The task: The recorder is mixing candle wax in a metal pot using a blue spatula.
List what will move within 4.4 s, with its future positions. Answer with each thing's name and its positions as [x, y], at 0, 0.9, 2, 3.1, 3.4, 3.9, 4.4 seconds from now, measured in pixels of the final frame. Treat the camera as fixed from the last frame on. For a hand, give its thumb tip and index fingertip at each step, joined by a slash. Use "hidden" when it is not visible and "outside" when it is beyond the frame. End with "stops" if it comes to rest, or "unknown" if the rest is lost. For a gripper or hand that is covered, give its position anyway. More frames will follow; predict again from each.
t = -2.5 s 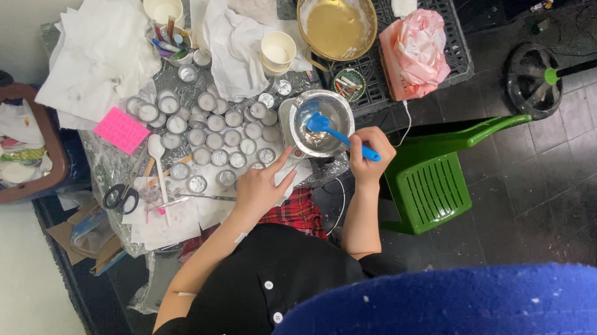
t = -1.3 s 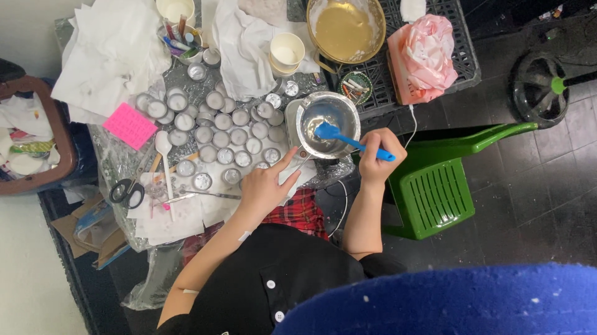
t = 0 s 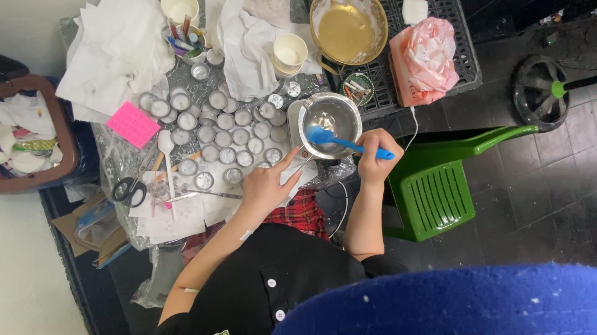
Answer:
blue spatula: [350, 144] [352, 138] [362, 131] [340, 127] [348, 144] [334, 139] [343, 118]
left hand: [300, 175]/[298, 148] [299, 175]/[298, 147] [289, 155]/[285, 134] [291, 158]/[284, 139] [293, 155]/[284, 140] stops
right hand: [374, 130]/[363, 142] [378, 129]/[366, 139] [359, 143]/[365, 139] [357, 118]/[349, 128] [347, 138]/[347, 146] [351, 138]/[338, 148] [379, 109]/[357, 123]

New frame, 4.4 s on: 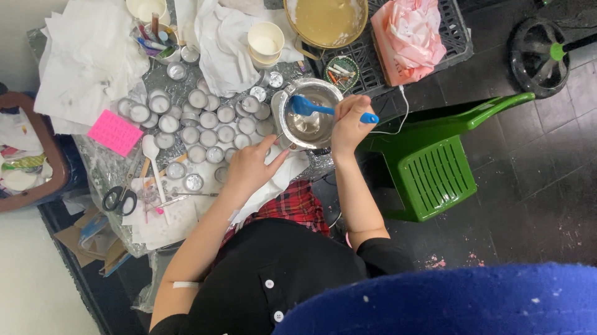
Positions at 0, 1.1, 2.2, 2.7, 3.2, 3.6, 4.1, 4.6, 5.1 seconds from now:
blue spatula: [332, 112] [358, 124] [351, 100] [324, 100] [352, 128] [346, 129] [337, 123] [348, 130] [346, 138]
right hand: [367, 99]/[347, 115] [368, 127]/[370, 125] [365, 86]/[367, 90] [327, 99]/[327, 99] [367, 116]/[361, 123] [364, 123]/[358, 128] [353, 126]/[351, 129] [377, 121]/[366, 136] [377, 130]/[365, 141]

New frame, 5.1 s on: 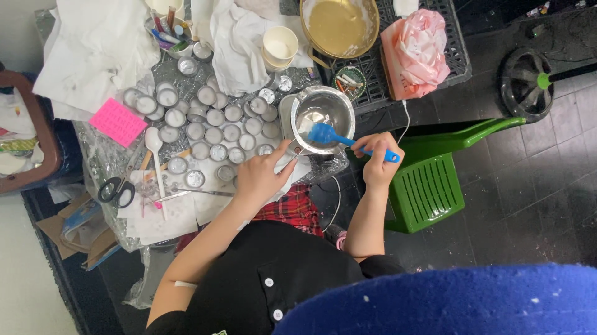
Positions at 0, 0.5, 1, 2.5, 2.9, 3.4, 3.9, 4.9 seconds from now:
blue spatula: [353, 143] [359, 135] [352, 124] [342, 136] [344, 133] [353, 132] [348, 131] [361, 135]
left hand: [294, 161]/[288, 139] [294, 161]/[288, 139] [294, 162]/[288, 139] [294, 161]/[287, 139] [294, 161]/[287, 139] [293, 162]/[287, 139] [294, 162]/[287, 139] [314, 182]/[307, 168]
right hand: [384, 138]/[370, 148] [392, 135]/[375, 142] [381, 117]/[366, 128] [352, 132]/[356, 132] [358, 128]/[360, 130] [368, 125]/[367, 129] [364, 126]/[363, 129] [371, 132]/[380, 130]

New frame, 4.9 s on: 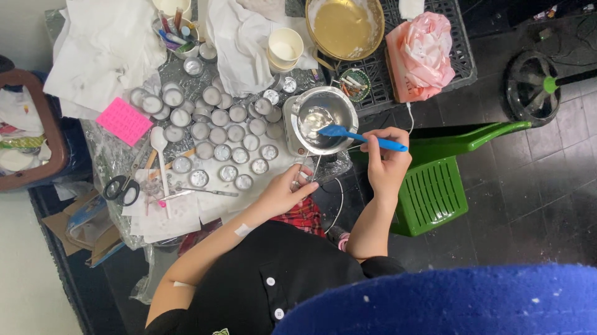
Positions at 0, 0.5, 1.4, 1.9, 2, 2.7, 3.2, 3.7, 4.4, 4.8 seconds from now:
blue spatula: [362, 139] [368, 129] [360, 102] [354, 114] [358, 123] [380, 124] [394, 128] [378, 126] [377, 126] [370, 139]
left hand: [315, 184]/[309, 171] [318, 168]/[319, 185] [310, 165]/[299, 185] [307, 168]/[304, 188] [307, 169]/[305, 183] [305, 175]/[300, 164] [304, 174]/[300, 165] [304, 173]/[298, 166] stops
right hand: [372, 136]/[381, 133] [378, 126]/[388, 128] [370, 99]/[377, 92] [359, 111]/[368, 103] [365, 113]/[378, 109] [400, 116]/[412, 118] [420, 122]/[430, 126] [398, 123]/[408, 125] [399, 126]/[406, 125] [383, 134]/[389, 132]

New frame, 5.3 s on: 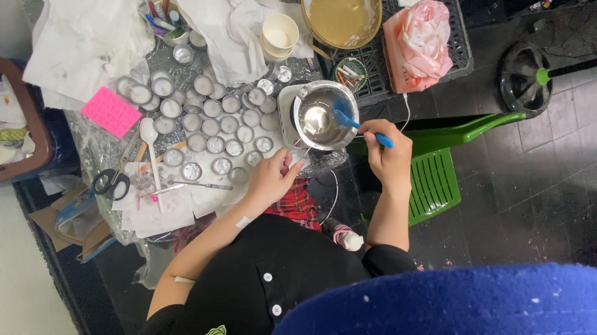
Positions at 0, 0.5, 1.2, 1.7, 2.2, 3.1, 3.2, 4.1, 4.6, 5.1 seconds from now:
blue spatula: [362, 128] [351, 138] [350, 134] [354, 130] [361, 125] [350, 131] [355, 133] [367, 108] [345, 102] [339, 115]
left hand: [302, 164]/[288, 165] [302, 164]/[286, 167] [302, 165]/[287, 168] [302, 166]/[287, 169] [301, 166]/[289, 167] [302, 165]/[294, 141] [300, 163]/[296, 138] [279, 136]/[283, 114] stops
right hand: [366, 129]/[367, 129] [369, 123]/[365, 131] [374, 135]/[372, 139] [388, 127]/[381, 131] [396, 133]/[380, 130] [378, 133]/[372, 138] [385, 132]/[376, 138] [382, 108]/[388, 106] [353, 105]/[355, 104] [349, 117]/[350, 117]

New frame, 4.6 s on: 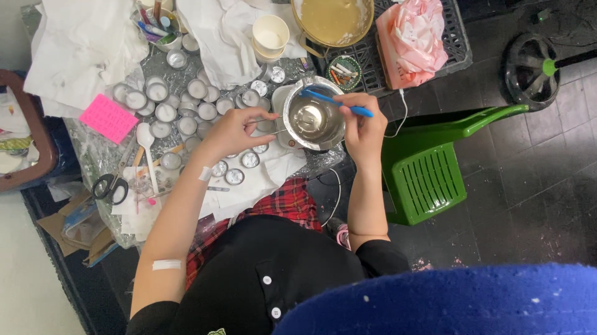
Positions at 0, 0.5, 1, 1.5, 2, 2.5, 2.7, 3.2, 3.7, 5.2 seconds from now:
blue spatula: [336, 102] [330, 115] [333, 127] [354, 132] [357, 127] [350, 127] [337, 129] [344, 122] [346, 126] [341, 116]
left hand: [271, 140]/[275, 119] [272, 140]/[274, 118] [274, 140]/[275, 120] [283, 151]/[280, 129] [286, 163]/[284, 139] [286, 164]/[284, 140] [287, 165]/[285, 140] [286, 164]/[285, 140] [287, 165]/[285, 140] [287, 157]/[283, 138]
right hand: [344, 104]/[347, 104] [340, 117]/[342, 117] [361, 132]/[350, 132] [385, 134]/[372, 133] [388, 126]/[376, 127] [374, 124]/[365, 126] [364, 124]/[355, 126] [367, 117]/[358, 120] [370, 113]/[360, 120] [329, 122]/[344, 115]

